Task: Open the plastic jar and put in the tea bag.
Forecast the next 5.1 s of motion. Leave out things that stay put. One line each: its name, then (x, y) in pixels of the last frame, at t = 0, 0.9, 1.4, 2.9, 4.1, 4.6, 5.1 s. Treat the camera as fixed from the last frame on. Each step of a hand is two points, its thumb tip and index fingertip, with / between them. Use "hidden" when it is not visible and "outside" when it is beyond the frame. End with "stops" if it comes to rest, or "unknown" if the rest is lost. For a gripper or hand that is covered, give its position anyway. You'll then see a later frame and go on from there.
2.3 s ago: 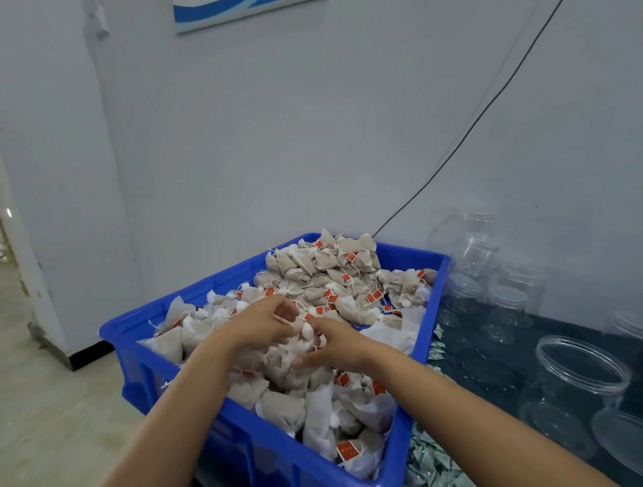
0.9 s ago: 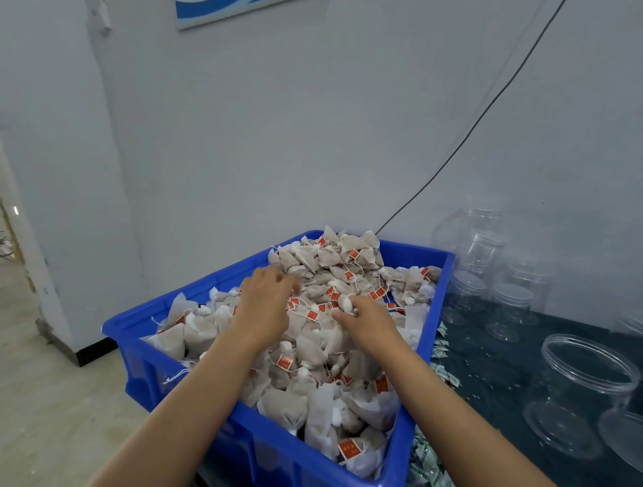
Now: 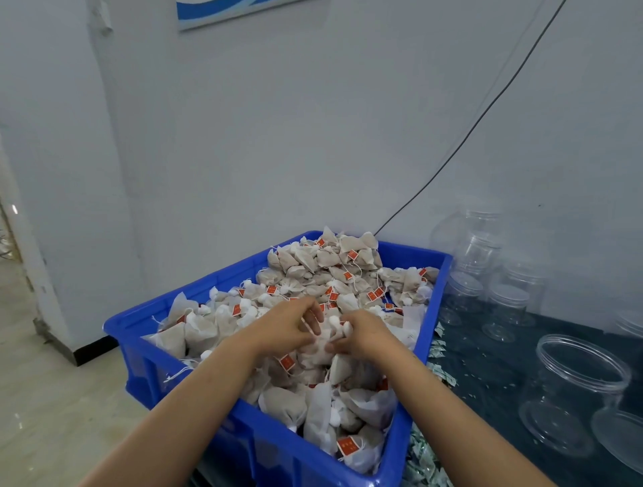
small bunch of tea bags: hidden (300, 338) (315, 280) (548, 347) (556, 421) stops
large bunch of tea bags: hidden (352, 323) (399, 296) outside outside outside outside
left hand: (313, 336)/(325, 323) (309, 355)/(308, 341) (325, 274)/(330, 276) (565, 337)/(551, 326) (592, 340)/(586, 338) (606, 314)/(623, 295) (593, 331)/(571, 325)
right hand: (323, 345)/(331, 333) (339, 323)/(355, 324) (388, 265)/(395, 277) outside outside outside (624, 307)/(635, 320)

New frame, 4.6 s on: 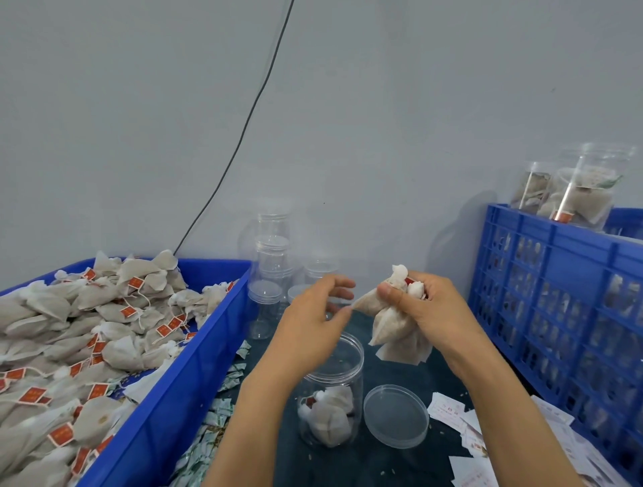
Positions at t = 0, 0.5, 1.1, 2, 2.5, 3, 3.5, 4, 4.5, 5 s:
large bunch of tea bags: (397, 316) (381, 335) (370, 322) (326, 356) (328, 383) (331, 396) (329, 390) stops
small green-white sachet: hidden hidden hidden hidden hidden hidden hidden hidden (246, 475) (344, 337)
left hand: (345, 304)/(356, 283) (341, 323)/(321, 323) (371, 334)/(366, 295) (303, 307)/(313, 305) (321, 345)/(317, 337) (295, 326)/(304, 328) (253, 326)/(277, 330) (211, 404)/(242, 399) (246, 483)/(250, 461) (352, 331)/(343, 327)
right hand: (377, 284)/(380, 297) (355, 295)/(363, 306) (357, 295)/(362, 287) (333, 313)/(323, 305) (342, 348)/(311, 349) (323, 358)/(328, 361) (410, 381)/(388, 357) (406, 408)/(381, 387) (415, 404)/(392, 394) (427, 406)/(404, 394)

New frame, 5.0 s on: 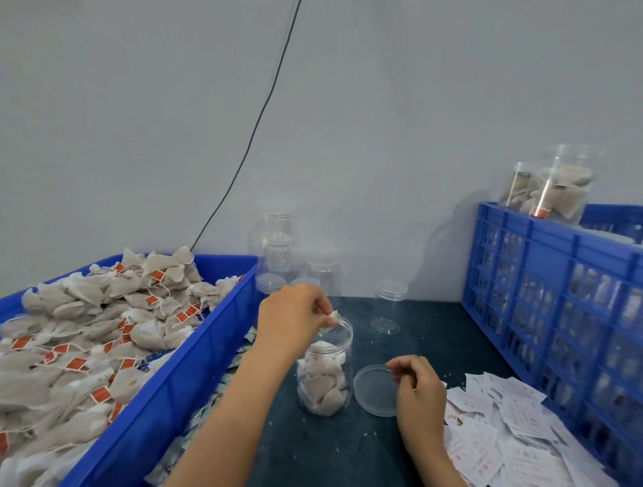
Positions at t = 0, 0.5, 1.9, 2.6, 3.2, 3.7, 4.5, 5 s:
clear plastic jar: (325, 367) (325, 367) (325, 362) (325, 362) (326, 362) (326, 362) (340, 363) (336, 363)
small bunch of tea bags: (323, 397) (323, 397) (325, 385) (325, 385) (326, 384) (325, 384) (332, 383) (330, 381)
large bunch of tea bags: (323, 367) (323, 367) (324, 360) (325, 360) (325, 359) (325, 359) (336, 362) (333, 361)
white paper label: (425, 389) (425, 389) (425, 389) (415, 382) (409, 386) (413, 383) (315, 359) (303, 357)
left hand: (340, 313)/(331, 309) (329, 308)/(323, 288) (354, 391)/(314, 336) (356, 390)/(313, 335) (356, 390)/(313, 336) (355, 390)/(313, 337) (368, 400)/(332, 332) (367, 398)/(329, 330)
right hand: (409, 382)/(387, 369) (413, 378)/(393, 362) (427, 399)/(443, 382) (437, 385)/(431, 391) (418, 381)/(438, 404) (422, 396)/(434, 395) (357, 355)/(358, 353) (340, 353)/(335, 350)

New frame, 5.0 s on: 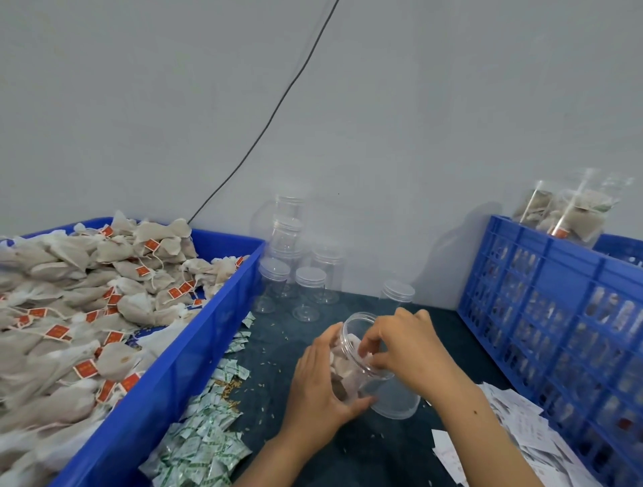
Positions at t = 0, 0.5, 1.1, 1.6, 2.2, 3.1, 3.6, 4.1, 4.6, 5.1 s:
clear plastic jar: (353, 359) (341, 353) (351, 356) (366, 365) (350, 357) (351, 371) (354, 363) (339, 356) (344, 362) (344, 367)
clear round jar lid: (395, 398) (392, 392) (409, 353) (403, 349) (396, 353) (386, 372) (399, 364) (385, 352) (388, 362) (389, 367)
small bunch of tea bags: (342, 378) (335, 376) (332, 374) (347, 377) (330, 361) (325, 374) (332, 368) (320, 363) (326, 368) (326, 373)
large bunch of tea bags: (346, 357) (337, 354) (345, 356) (362, 364) (352, 355) (346, 370) (354, 363) (343, 357) (347, 363) (349, 367)
white paper label: (357, 353) (350, 372) hidden hidden hidden hidden hidden hidden hidden hidden
left hand: (381, 399)/(345, 325) (364, 400)/(326, 341) (365, 404)/(341, 332) (375, 412)/(358, 330) (353, 370)/(338, 330) (321, 334)/(359, 366) (336, 347)/(335, 328) (319, 337)/(334, 334) (326, 341)/(331, 329) (325, 344)/(334, 337)
right hand: (356, 350)/(350, 346) (376, 400)/(400, 343) (383, 380)/(429, 306) (380, 351)/(389, 312) (401, 337)/(396, 308) (364, 389)/(351, 333) (388, 331)/(403, 300) (384, 350)/(385, 301) (371, 356)/(374, 315) (384, 355)/(381, 322)

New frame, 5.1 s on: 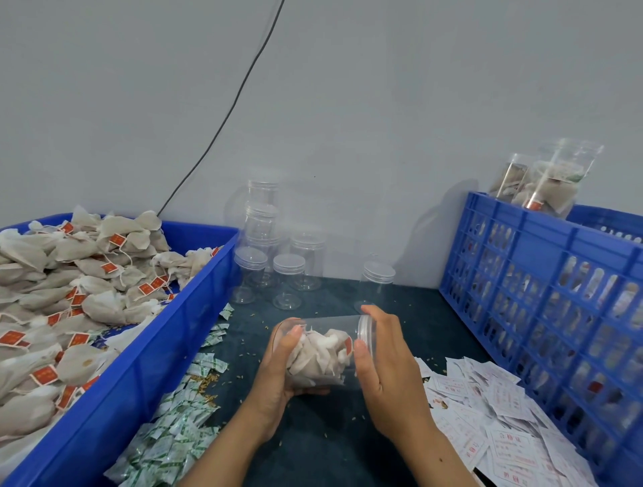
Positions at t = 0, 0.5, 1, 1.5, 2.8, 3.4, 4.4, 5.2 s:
clear plastic jar: (323, 352) (322, 351) (341, 317) (574, 155) (606, 194) (606, 186) stops
clear round jar lid: (366, 349) (368, 350) (379, 292) (612, 92) (633, 150) (627, 144) stops
small bunch of tea bags: (305, 359) (305, 358) (320, 336) (566, 185) (596, 213) stops
large bunch of tea bags: (329, 352) (327, 352) (336, 317) (574, 156) (606, 190) (600, 189) stops
clear plastic jar: (306, 262) (306, 262) (306, 262) (306, 262) (306, 262) (306, 262) (317, 253) (334, 323)
clear round jar lid: (307, 240) (307, 240) (307, 240) (307, 240) (307, 240) (307, 240) (320, 230) (351, 292)
left hand: (301, 332)/(312, 324) (303, 331)/(303, 318) (306, 303)/(335, 301) (550, 160)/(533, 150) (499, 238)/(496, 219) (309, 278)/(315, 268) (304, 232)/(293, 218) (357, 345)/(321, 286)
right hand: (359, 338)/(358, 305) (366, 325)/(354, 328) (356, 318)/(386, 293) (565, 120)/(611, 116) (640, 165)/outside (391, 244)/(384, 235) (318, 253)/(325, 239) (323, 302)/(366, 282)

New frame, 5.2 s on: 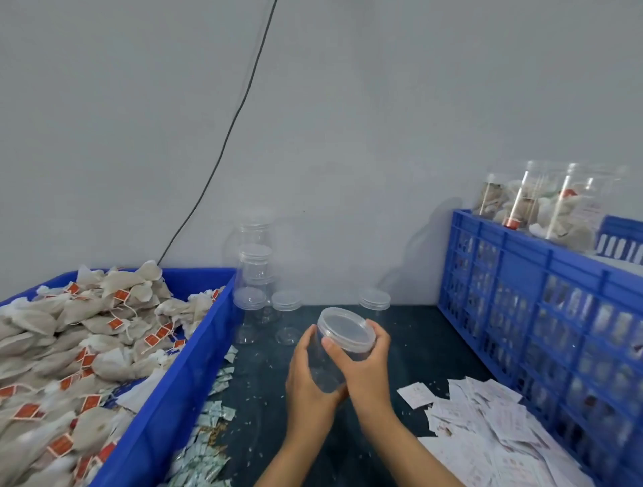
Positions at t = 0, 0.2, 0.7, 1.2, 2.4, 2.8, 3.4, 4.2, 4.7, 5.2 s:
clear plastic jar: (335, 358) (335, 372) (343, 380) (339, 384) (342, 399) (341, 392) (344, 398) (316, 381) (315, 385) (315, 387)
clear round jar lid: (347, 329) (347, 347) (357, 354) (357, 356) (353, 347) (362, 354) (355, 342) (394, 373) (364, 405) (358, 409)
left hand: (357, 381)/(317, 326) (360, 396)/(319, 337) (365, 420)/(336, 348) (358, 422)/(329, 343) (341, 401)/(345, 373) (350, 416)/(336, 360) (338, 393)/(353, 374) (340, 401)/(303, 351) (335, 409)/(305, 356) (335, 432)/(297, 366)
right hand: (320, 343)/(360, 317) (319, 362)/(366, 323) (335, 366)/(366, 327) (343, 373)/(384, 319) (377, 356)/(366, 332) (365, 365)/(364, 340) (386, 349)/(366, 328) (371, 395)/(399, 333) (342, 417)/(358, 360) (360, 393)/(340, 347)

